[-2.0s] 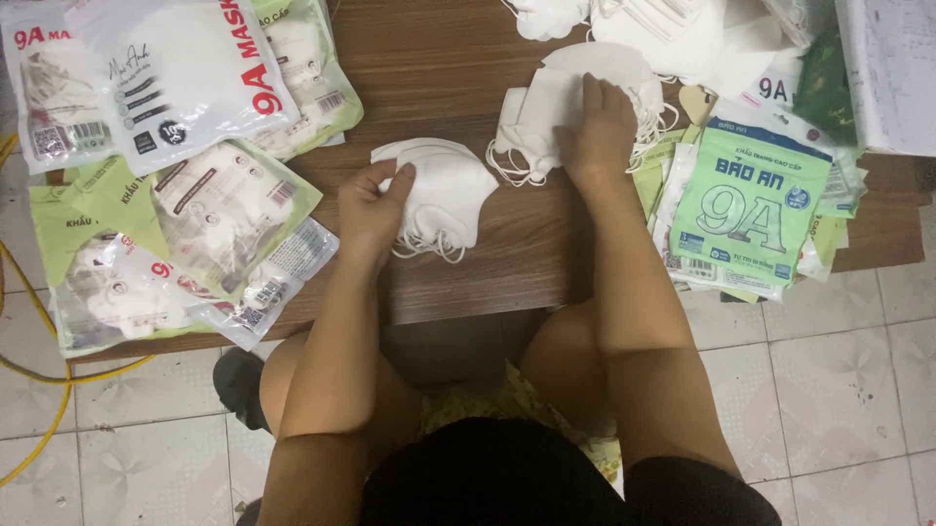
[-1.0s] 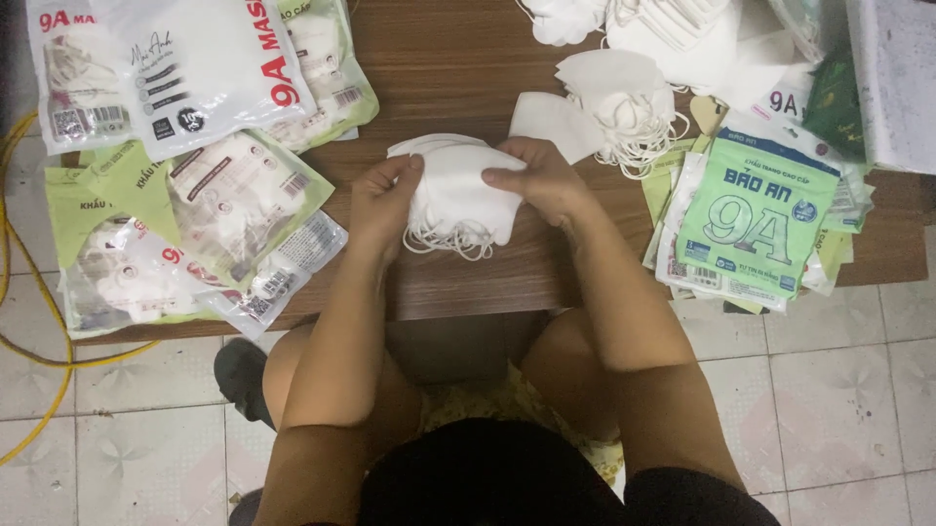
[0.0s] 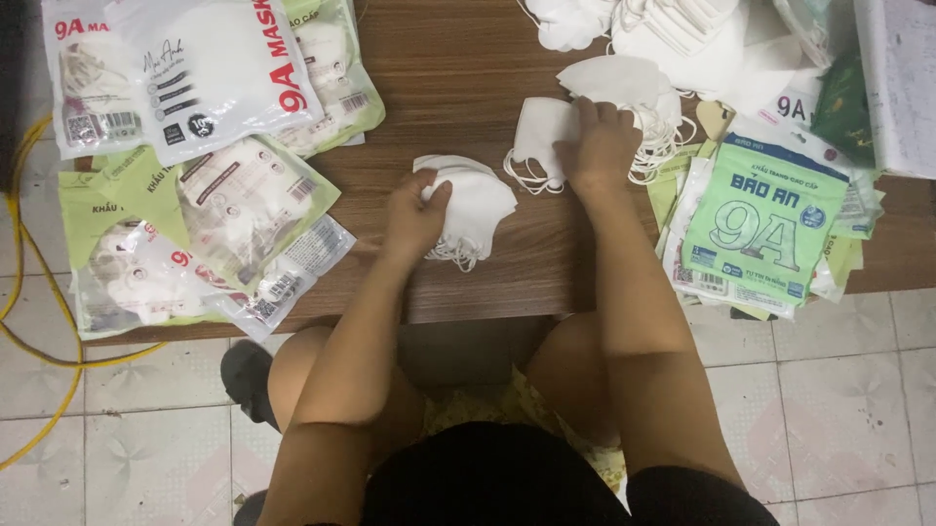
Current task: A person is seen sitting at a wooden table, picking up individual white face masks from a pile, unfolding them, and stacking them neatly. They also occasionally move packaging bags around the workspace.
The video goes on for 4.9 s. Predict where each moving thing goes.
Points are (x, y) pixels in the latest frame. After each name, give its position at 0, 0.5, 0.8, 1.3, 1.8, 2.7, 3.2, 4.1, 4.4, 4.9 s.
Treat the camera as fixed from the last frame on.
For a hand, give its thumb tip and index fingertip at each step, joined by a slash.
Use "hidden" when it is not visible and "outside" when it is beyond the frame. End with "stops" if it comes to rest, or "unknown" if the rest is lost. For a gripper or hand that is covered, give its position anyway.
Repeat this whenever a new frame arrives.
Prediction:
stack of white face masks: (465, 206) (461, 201) (458, 199) (452, 195) (453, 194) (455, 198) (450, 192) stops
white face mask: hidden hidden hidden hidden hidden (534, 138) (534, 156) (534, 160) (560, 132) (562, 131)
left hand: (440, 181)/(443, 180) (433, 176)/(435, 168) (419, 166)/(426, 162) (417, 164)/(396, 131) (420, 166)/(429, 169) (426, 162)/(434, 160) (417, 156)/(423, 152) stops
right hand: (564, 145)/(580, 102) (563, 144)/(579, 112) (567, 144)/(576, 110) (575, 136)/(574, 118) (578, 107)/(578, 100) (536, 140)/(531, 128) (550, 161)/(565, 124) (561, 141)/(561, 125) (597, 117)/(588, 100) (588, 144)/(603, 117)

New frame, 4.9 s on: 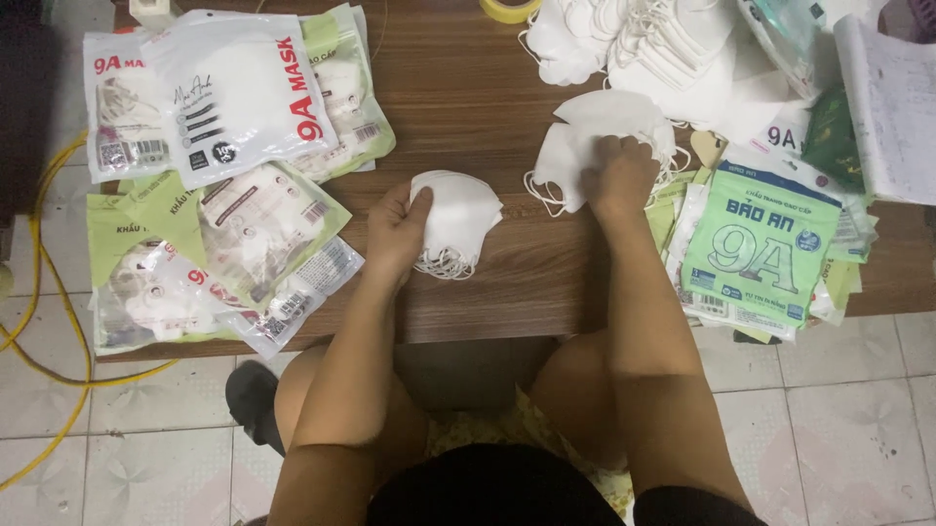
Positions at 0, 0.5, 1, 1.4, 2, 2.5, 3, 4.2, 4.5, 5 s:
white face mask: (565, 161) (572, 153) (491, 213) (473, 215) hidden hidden hidden hidden hidden hidden
white face mask: hidden hidden (563, 143) (563, 143) (563, 151) (484, 217) hidden hidden hidden hidden
white face mask: hidden hidden hidden hidden hidden hidden hidden (553, 158) (557, 146) (480, 206)
left hand: (427, 187)/(432, 179) (428, 185)/(431, 179) (433, 187)/(438, 181) (437, 189)/(440, 183) (429, 182)/(431, 176) (447, 192)/(445, 186) (442, 191)/(439, 188) (412, 196)/(426, 177) (428, 192)/(433, 180) (444, 186)/(443, 184)
right hand: (590, 173)/(603, 148) (599, 161)/(605, 152) (509, 193)/(518, 183) (512, 167)/(518, 158) (587, 150)/(591, 146) (497, 191)/(502, 190) (491, 189)/(499, 178) (577, 161)/(585, 134) (587, 139)/(593, 132) (500, 182)/(506, 177)

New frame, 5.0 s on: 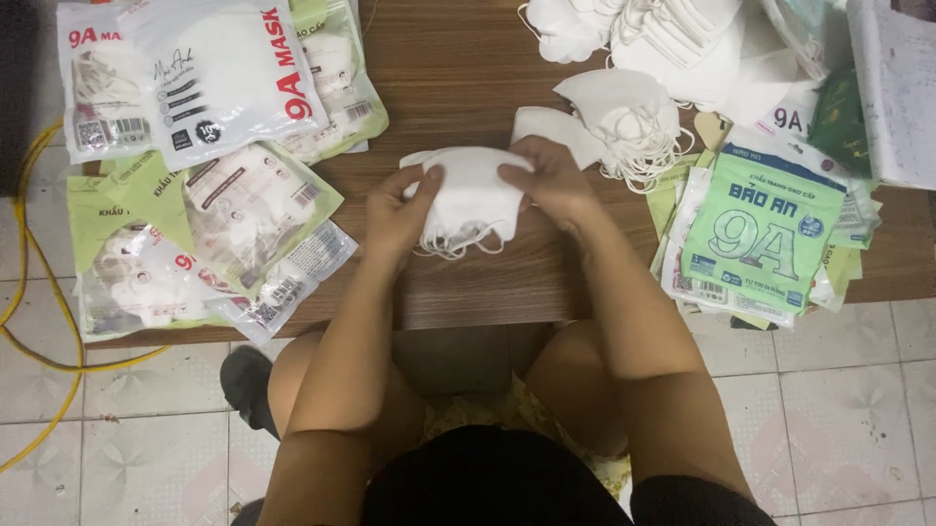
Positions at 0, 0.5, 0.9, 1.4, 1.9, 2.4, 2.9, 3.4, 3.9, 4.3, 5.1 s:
stack of white face masks: (458, 199) (447, 193) (438, 192) (443, 197) (441, 199) (462, 212) (442, 196) (442, 195) (448, 198) (450, 199) (462, 199)
white face mask: (548, 129) (548, 129) (516, 157) (514, 156) (489, 186) (469, 206) hidden hidden hidden hidden hidden
white face mask: hidden hidden hidden hidden (517, 139) (517, 139) (515, 157) (519, 152) (584, 123) (586, 126) (468, 191)
left hand: (439, 170)/(438, 168) (420, 170)/(421, 167) (402, 165)/(411, 162) (408, 167)/(416, 167) (410, 169)/(421, 169) (438, 180)/(444, 177) (413, 169)/(419, 167) (409, 168)/(418, 169) (416, 172)/(422, 173) (418, 171)/(426, 176) (430, 167)/(435, 169)
right hand: (498, 166)/(504, 161) (537, 162)/(545, 143) (523, 159)/(543, 128) (528, 162)/(544, 129) (501, 166)/(510, 149) (479, 183)/(488, 175) (530, 170)/(547, 133) (538, 158)/(546, 134) (615, 133)/(630, 122) (621, 115)/(640, 128) (493, 165)/(495, 163)

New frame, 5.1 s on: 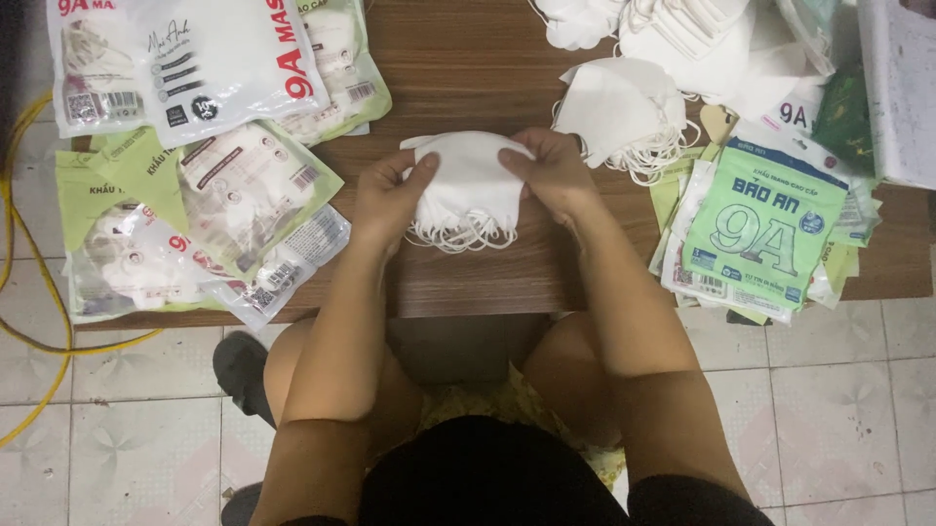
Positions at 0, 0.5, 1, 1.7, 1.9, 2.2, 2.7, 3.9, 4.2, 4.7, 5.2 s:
stack of white face masks: (467, 187) (459, 178) (463, 196) (470, 172) (479, 173) (484, 172) (456, 177) (444, 200) (439, 206) stops
left hand: (436, 152)/(440, 155) (422, 154)/(427, 152) (413, 147)/(410, 128) (408, 142)/(413, 127) (442, 145)/(437, 129) (481, 156)/(464, 148) (434, 152)/(405, 134) (391, 129)/(417, 145) (399, 135)/(434, 153) (407, 135)/(453, 153) (411, 132)/(451, 145)
right hand: (499, 153)/(501, 151) (535, 152)/(535, 110) (480, 196)/(483, 169) (473, 217)/(481, 182) (474, 197)/(496, 179) (491, 177)/(496, 189) (509, 158)/(473, 131) (450, 219)/(445, 200) (459, 199)/(447, 175) (473, 185)/(461, 157) (453, 221)/(451, 178)

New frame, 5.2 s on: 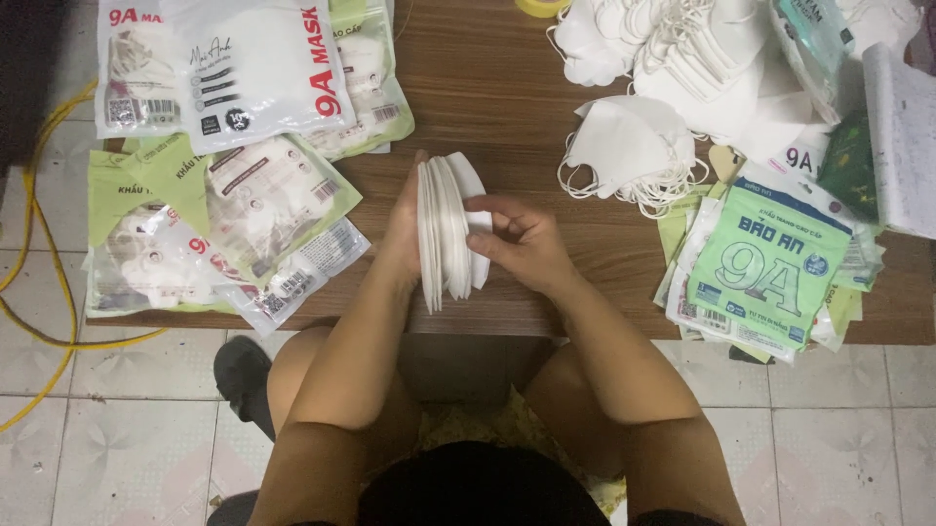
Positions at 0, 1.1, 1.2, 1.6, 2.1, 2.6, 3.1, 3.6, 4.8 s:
right hand: (465, 244)/(465, 203) (483, 224)/(474, 203) (472, 233)/(468, 201) (473, 227)/(474, 186) (474, 230)/(464, 209) (482, 226)/(477, 198) (470, 238)/(470, 200) (480, 223)/(478, 196) (459, 252)/(471, 183)

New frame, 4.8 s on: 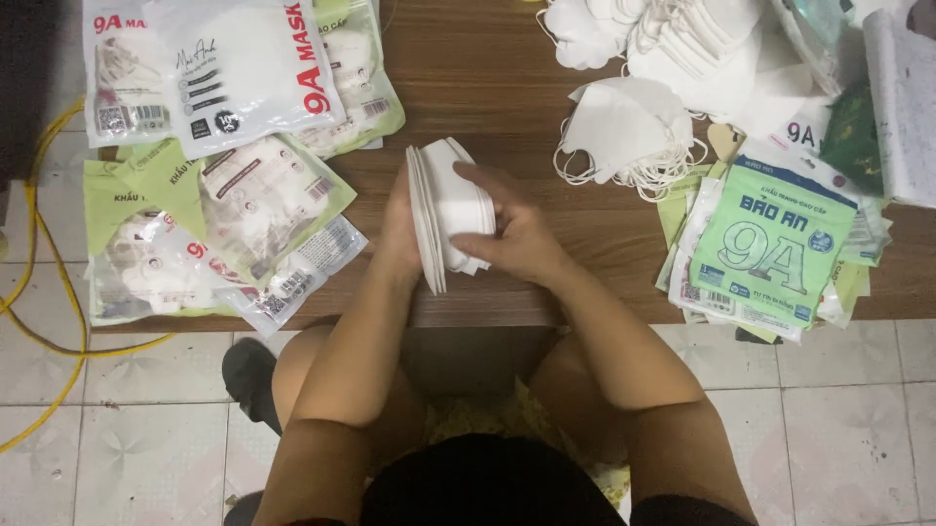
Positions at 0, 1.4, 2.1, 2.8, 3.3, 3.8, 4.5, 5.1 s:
stack of white face masks: (446, 210) (455, 215) (461, 220) (462, 221) (462, 222) (465, 223) (483, 173) (482, 182)
left hand: (425, 146)/(460, 152) (428, 147)/(463, 158) (435, 146)/(467, 158) (441, 148)/(466, 162) (435, 155)/(466, 165) (440, 149)/(471, 166) (480, 202)/(467, 184) (470, 210)/(453, 165)
right hand: (454, 242)/(463, 172) (455, 233)/(452, 191) (472, 210)/(464, 190) (472, 208)/(462, 188) (473, 207)/(462, 175) (478, 201)/(486, 146) (514, 177)/(526, 133) (482, 205)/(501, 150)

